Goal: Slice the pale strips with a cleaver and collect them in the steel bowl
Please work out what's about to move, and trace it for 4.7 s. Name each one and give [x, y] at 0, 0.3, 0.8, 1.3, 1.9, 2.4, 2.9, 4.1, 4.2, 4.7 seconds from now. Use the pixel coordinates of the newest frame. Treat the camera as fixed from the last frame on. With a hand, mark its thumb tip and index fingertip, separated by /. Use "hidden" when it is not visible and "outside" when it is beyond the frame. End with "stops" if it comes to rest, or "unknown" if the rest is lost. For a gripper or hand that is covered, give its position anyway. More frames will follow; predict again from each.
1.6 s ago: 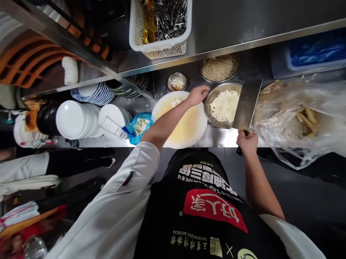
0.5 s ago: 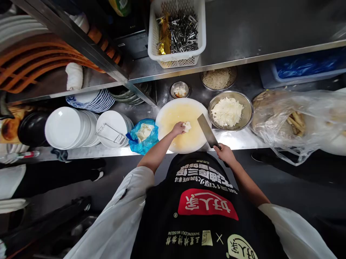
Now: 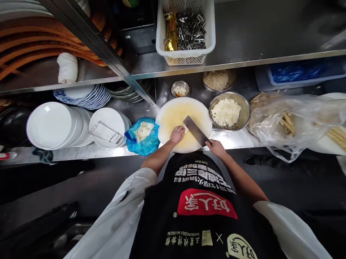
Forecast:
steel cleaver with black handle: [196, 131] [200, 126] [199, 129] [205, 129] [206, 130] [200, 134] [204, 132] [200, 139] stops
left hand: [184, 132]/[187, 130] [184, 133]/[188, 130] [184, 132]/[188, 130] [186, 128]/[188, 121] [185, 131]/[185, 130] [186, 134]/[188, 133] [185, 134]/[187, 133] [183, 134]/[185, 135] stops
right hand: [207, 142]/[208, 146] [209, 135]/[212, 139] [209, 139]/[212, 144] [213, 143]/[214, 145] [213, 144]/[214, 147] [210, 145]/[212, 148] [213, 147]/[214, 147] [208, 155]/[210, 154] stops

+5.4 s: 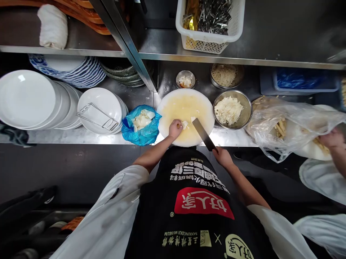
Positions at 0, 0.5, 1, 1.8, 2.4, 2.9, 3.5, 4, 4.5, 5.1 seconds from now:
steel cleaver with black handle: [204, 135] [203, 133] [244, 125] [214, 135] [208, 127] [194, 113] [203, 130] [203, 128] [208, 128] [199, 123]
short pale strip: [186, 124] [199, 121] hidden hidden hidden hidden hidden hidden hidden hidden
long pale strip: hidden hidden hidden hidden hidden hidden [140, 118] [147, 107] [192, 95] [185, 115]
left hand: [181, 126]/[182, 125] [200, 123]/[200, 116] unknown
right hand: [212, 149]/[213, 152] [206, 145]/[208, 149] [237, 141]/[237, 145] [220, 152]/[220, 146] [208, 144]/[207, 136] [195, 128]/[196, 122] [203, 149]/[205, 141] [205, 146]/[206, 139] [211, 148]/[210, 139] [216, 136]/[212, 130]

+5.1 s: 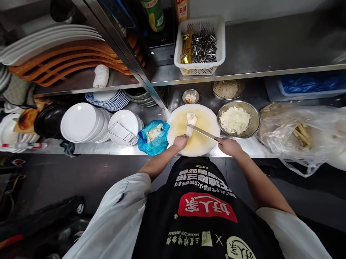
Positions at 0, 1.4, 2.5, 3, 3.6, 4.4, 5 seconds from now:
steel cleaver with black handle: [203, 132] [201, 120] [223, 140] [222, 142] [196, 143] [195, 144] [190, 141]
long pale strip: [190, 126] [192, 125] [208, 109] [199, 133] stops
left hand: [186, 141]/[187, 140] [183, 141]/[182, 144] [203, 107]/[202, 107] [185, 145]/[188, 143] [185, 147]/[186, 147] stops
right hand: [220, 144]/[216, 139] [213, 127]/[214, 128] [227, 155]/[227, 159] [229, 158]/[230, 162] [205, 154]/[209, 158] [200, 152]/[202, 156] [196, 150]/[200, 151]

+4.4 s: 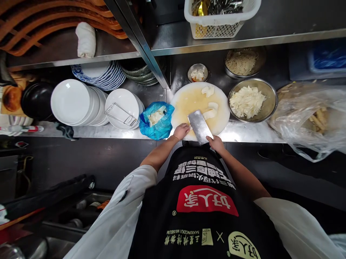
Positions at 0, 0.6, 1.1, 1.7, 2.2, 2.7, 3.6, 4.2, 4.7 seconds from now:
steel cleaver with black handle: [201, 127] [196, 125] [216, 133] [219, 126] [230, 117] [211, 122] [209, 122] [230, 106] [228, 109]
long pale strip: [208, 115] [206, 116] [205, 115] [204, 116] [206, 118] [203, 120] [200, 122] [204, 119] [205, 118]
left hand: [189, 129]/[190, 129] [190, 130]/[190, 130] [189, 126]/[193, 122] [194, 125]/[196, 125] [188, 133]/[192, 133] [189, 131]/[191, 131] [187, 134]/[188, 136] stops
right hand: [206, 136]/[208, 141] [202, 134]/[205, 135] [223, 146]/[226, 148] [228, 138]/[231, 141] [238, 131]/[240, 134] [221, 131]/[223, 134] [221, 132]/[223, 135] [240, 119]/[242, 122] [238, 119]/[240, 121]

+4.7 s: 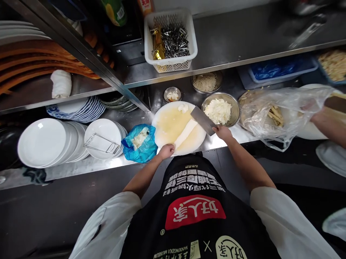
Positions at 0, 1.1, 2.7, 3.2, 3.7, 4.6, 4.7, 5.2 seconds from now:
steel cleaver with black handle: [204, 121] [206, 131] [213, 134] [213, 131] [207, 133] [184, 127] [180, 124] [183, 122]
long pale strip: [185, 133] [173, 98] [189, 118] [189, 118] [180, 123] [168, 129] stops
left hand: [172, 150]/[174, 152] [163, 93]/[165, 89] [198, 116]/[199, 117] [191, 107]/[189, 107] unknown
right hand: [214, 128]/[217, 130] [214, 142]/[215, 144] [224, 147]/[223, 148] [222, 144]/[222, 145] [216, 146]/[217, 147] [197, 137]/[197, 134] [193, 134]/[193, 132] [194, 130]/[195, 131]

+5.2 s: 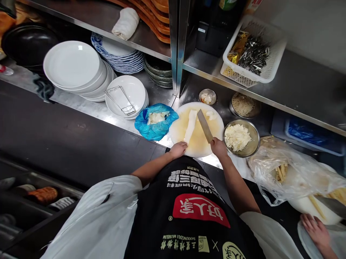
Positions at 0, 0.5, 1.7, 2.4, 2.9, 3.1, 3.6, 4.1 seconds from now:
steel cleaver with black handle: [205, 127] [202, 129] [200, 143] [196, 150] [197, 158] [197, 160] [197, 151] [197, 137]
right hand: [211, 140]/[211, 141] [210, 143]/[209, 144] [207, 157]/[207, 159] [205, 166]/[205, 167] [205, 173]/[206, 174] [207, 174]/[208, 176] [206, 165]/[207, 167] [207, 152]/[208, 153]

